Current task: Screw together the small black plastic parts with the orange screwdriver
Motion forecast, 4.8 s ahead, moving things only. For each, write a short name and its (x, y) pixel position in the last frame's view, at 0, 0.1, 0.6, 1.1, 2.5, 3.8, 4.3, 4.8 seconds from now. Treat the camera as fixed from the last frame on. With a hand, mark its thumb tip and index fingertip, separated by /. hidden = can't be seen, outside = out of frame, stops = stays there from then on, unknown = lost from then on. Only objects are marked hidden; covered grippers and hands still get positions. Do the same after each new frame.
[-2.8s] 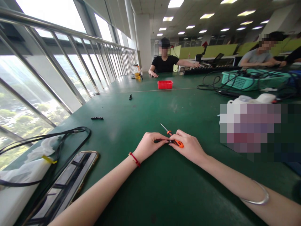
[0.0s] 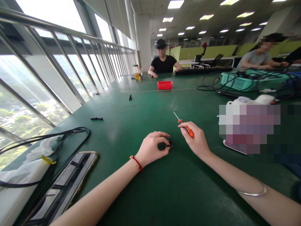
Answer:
orange and black screwdriver: (184, 125) (185, 124) (185, 126) (184, 126) (183, 124) (182, 139) (182, 138) (181, 133)
small black plastic part: (167, 144) (168, 144) (133, 129) (107, 132) (118, 126) (154, 133) stops
left hand: (167, 147)/(168, 147) (168, 148)/(168, 149) (136, 132)/(135, 132) (107, 130)/(103, 130) (121, 129)/(119, 128) (157, 135)/(157, 134) stops
right hand: (182, 130)/(178, 129) (184, 127)/(180, 127) (183, 128)/(180, 129) (183, 128)/(179, 129) (183, 129)/(181, 124) (185, 137)/(185, 140) (187, 136)/(186, 135) (186, 136)/(189, 130)

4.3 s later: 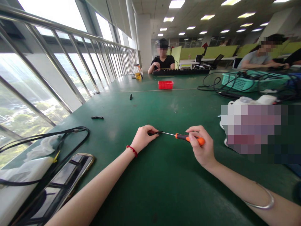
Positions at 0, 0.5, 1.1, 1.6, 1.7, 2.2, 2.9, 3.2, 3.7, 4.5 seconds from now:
orange and black screwdriver: (184, 137) (183, 132) (182, 137) (181, 132) (181, 132) (182, 132) (176, 121) (174, 119) stops
right hand: (189, 136)/(188, 135) (188, 135)/(191, 129) (184, 138)/(187, 131) (184, 133)/(185, 130) (184, 131)/(184, 130) (184, 132)/(187, 124) (178, 116)/(176, 110) (171, 109)/(176, 117) (170, 112)/(174, 113) (174, 111)/(173, 107)

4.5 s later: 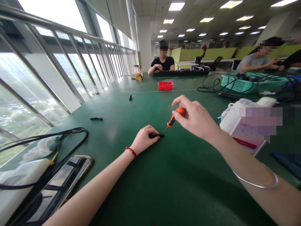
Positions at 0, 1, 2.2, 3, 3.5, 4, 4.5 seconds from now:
right hand: (174, 113)/(173, 109) (173, 112)/(173, 109) (174, 113)/(173, 109) (172, 114)/(172, 111) (174, 112)/(171, 98) (172, 114)/(170, 105) (170, 114)/(170, 109)

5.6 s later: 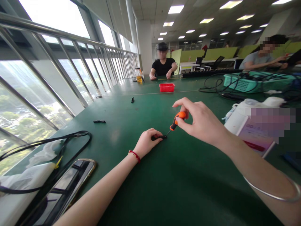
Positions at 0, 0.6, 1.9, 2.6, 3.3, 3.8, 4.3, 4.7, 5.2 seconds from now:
orange and black screwdriver: (175, 124) (177, 125) (178, 123) (179, 123) (184, 138) (181, 136) (183, 135) stops
small black plastic part: (160, 137) (160, 137) (160, 137) (160, 138) (166, 150) stops
left hand: (161, 140)/(164, 138) (161, 139)/(164, 138) (161, 139)/(164, 138) (162, 140)/(164, 138) (169, 153)/(169, 151) stops
right hand: (177, 119)/(174, 111) (173, 119)/(173, 116) (176, 118)/(175, 111) (178, 119)/(177, 112) (180, 124)/(183, 127) (177, 119)/(183, 124) (179, 120)/(181, 124) (181, 124)/(183, 124) (179, 121)/(183, 126)

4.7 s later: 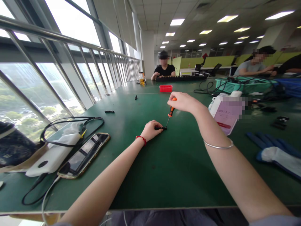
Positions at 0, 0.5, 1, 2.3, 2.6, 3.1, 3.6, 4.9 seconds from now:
orange and black screwdriver: (171, 111) (170, 111) (171, 111) (167, 111) (166, 111) (166, 112) (165, 112) (163, 112)
right hand: (168, 103)/(170, 104) (167, 100)/(170, 106) (168, 101)/(170, 104) (164, 105)/(167, 108) (163, 105)/(165, 108) (163, 105)/(165, 108) (161, 104)/(164, 105) (159, 106)/(161, 102)

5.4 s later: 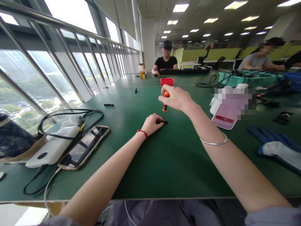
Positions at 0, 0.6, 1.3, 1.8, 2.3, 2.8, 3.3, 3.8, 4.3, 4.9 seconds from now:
orange and black screwdriver: (165, 106) (165, 106) (165, 105) (165, 106) (165, 106) (165, 105) (166, 104) (167, 104) (166, 112) (168, 112)
left hand: (163, 123)/(163, 123) (162, 123)/(163, 123) (163, 123)/(163, 123) (163, 123)/(162, 123) (163, 123)/(162, 123) (163, 123)/(163, 123) (163, 123)/(162, 123) (163, 123)/(163, 123) (163, 121)/(163, 120) (166, 121)/(165, 117)
right hand: (160, 96)/(162, 96) (161, 99)/(163, 96) (161, 97)/(164, 96) (159, 96)/(165, 98) (161, 97)/(165, 96) (160, 97)/(166, 97) (162, 97)/(165, 94) (165, 96)/(166, 99) (167, 122)/(166, 118) (168, 119)/(167, 117)

